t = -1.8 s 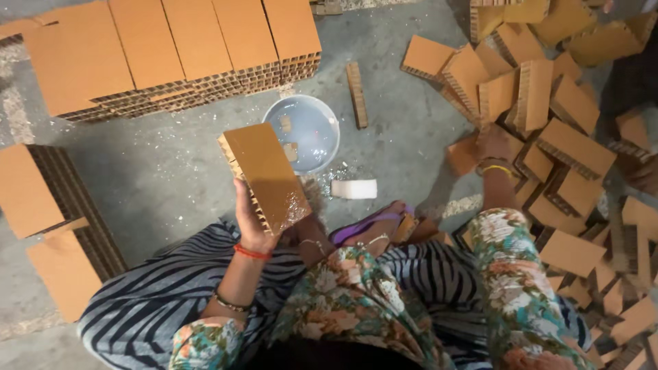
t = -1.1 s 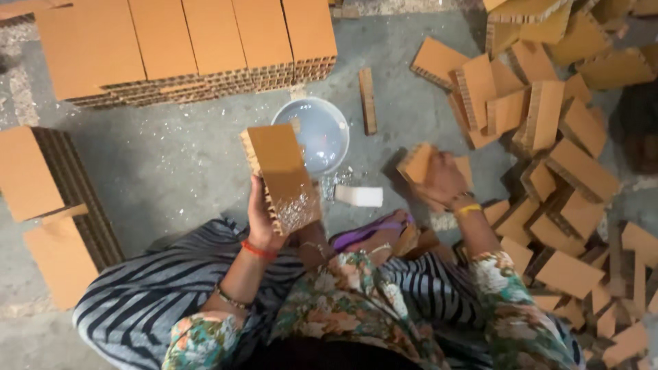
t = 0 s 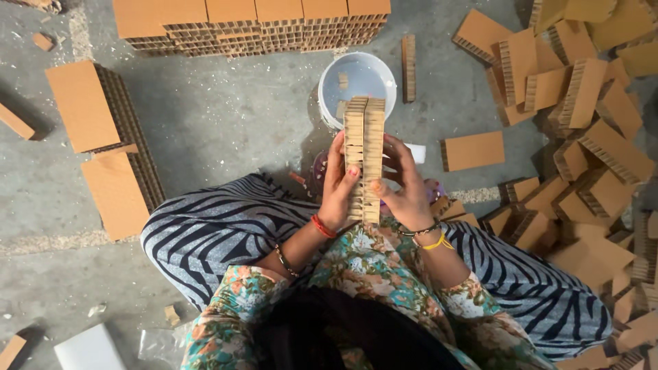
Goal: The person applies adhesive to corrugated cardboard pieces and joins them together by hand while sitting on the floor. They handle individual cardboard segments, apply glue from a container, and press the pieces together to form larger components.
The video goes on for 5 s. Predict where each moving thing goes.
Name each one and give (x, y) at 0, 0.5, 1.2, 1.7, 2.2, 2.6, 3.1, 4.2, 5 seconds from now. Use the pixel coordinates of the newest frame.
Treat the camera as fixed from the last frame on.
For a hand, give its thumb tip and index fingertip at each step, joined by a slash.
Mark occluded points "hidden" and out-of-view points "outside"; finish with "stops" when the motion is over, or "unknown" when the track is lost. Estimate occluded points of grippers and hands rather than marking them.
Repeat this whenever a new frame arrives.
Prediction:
glue-coated honeycomb cardboard piece: (355, 157) (360, 160) (363, 160) (364, 160) (363, 161) (364, 165) (348, 138) outside outside
honeycomb cardboard piece: (373, 158) (379, 161) (382, 162) (385, 162) (384, 163) (384, 167) (353, 133) outside outside
left hand: (355, 168)/(344, 131) (368, 171)/(349, 131) (368, 172)/(348, 133) (371, 175)/(351, 134) (371, 173)/(350, 134) (373, 174)/(352, 137) (316, 134)/(345, 125) (141, 7)/outside outside
right hand: (372, 184)/(387, 136) (376, 188)/(389, 140) (378, 189)/(386, 144) (378, 189)/(389, 146) (379, 189)/(387, 147) (379, 189)/(387, 148) (390, 173)/(387, 142) (403, 198)/(415, 172) (403, 199)/(408, 175)

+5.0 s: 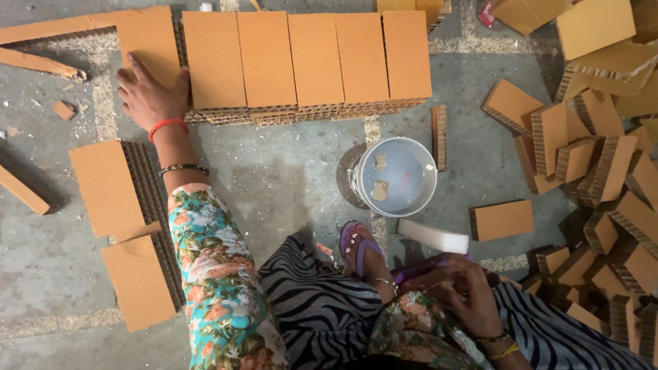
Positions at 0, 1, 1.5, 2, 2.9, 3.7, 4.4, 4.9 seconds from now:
honeycomb cardboard piece: (149, 49) (172, 67) stops
honeycomb cardboard piece: (502, 220) (502, 220) (522, 229) (559, 218) (400, 239) (413, 252) (373, 246) (353, 221)
white foam glue applicator: (433, 236) (433, 236) (433, 236) (433, 236) (433, 236) (494, 206) (456, 185) (453, 175)
left hand: (180, 69)/(126, 53) (227, 45)/(233, 1) (382, 278)/(384, 266) (410, 245)/(408, 219) (386, 237)/(409, 227) (403, 257)/(408, 219) (351, 258)/(390, 222) (328, 230)/(360, 200)
right hand: (448, 286)/(453, 261) (489, 294)/(486, 281) (487, 242)/(487, 221) (511, 249)/(557, 243) (469, 279)/(497, 234) (490, 218)/(489, 215) (449, 206)/(460, 191) (441, 198)/(452, 181)

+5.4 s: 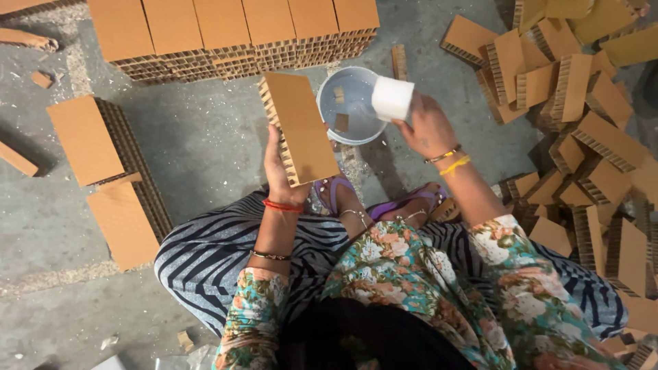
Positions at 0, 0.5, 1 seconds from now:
honeycomb cardboard piece: (299, 128) (348, 146) (346, 152)
white foam glue applicator: (391, 100) (410, 137) (395, 164)
left hand: (269, 127)/(307, 115) (323, 140)/(352, 138) (325, 147)/(349, 144)
right hand: (397, 119)/(407, 98) (385, 152)/(394, 136) (362, 180)/(365, 159)

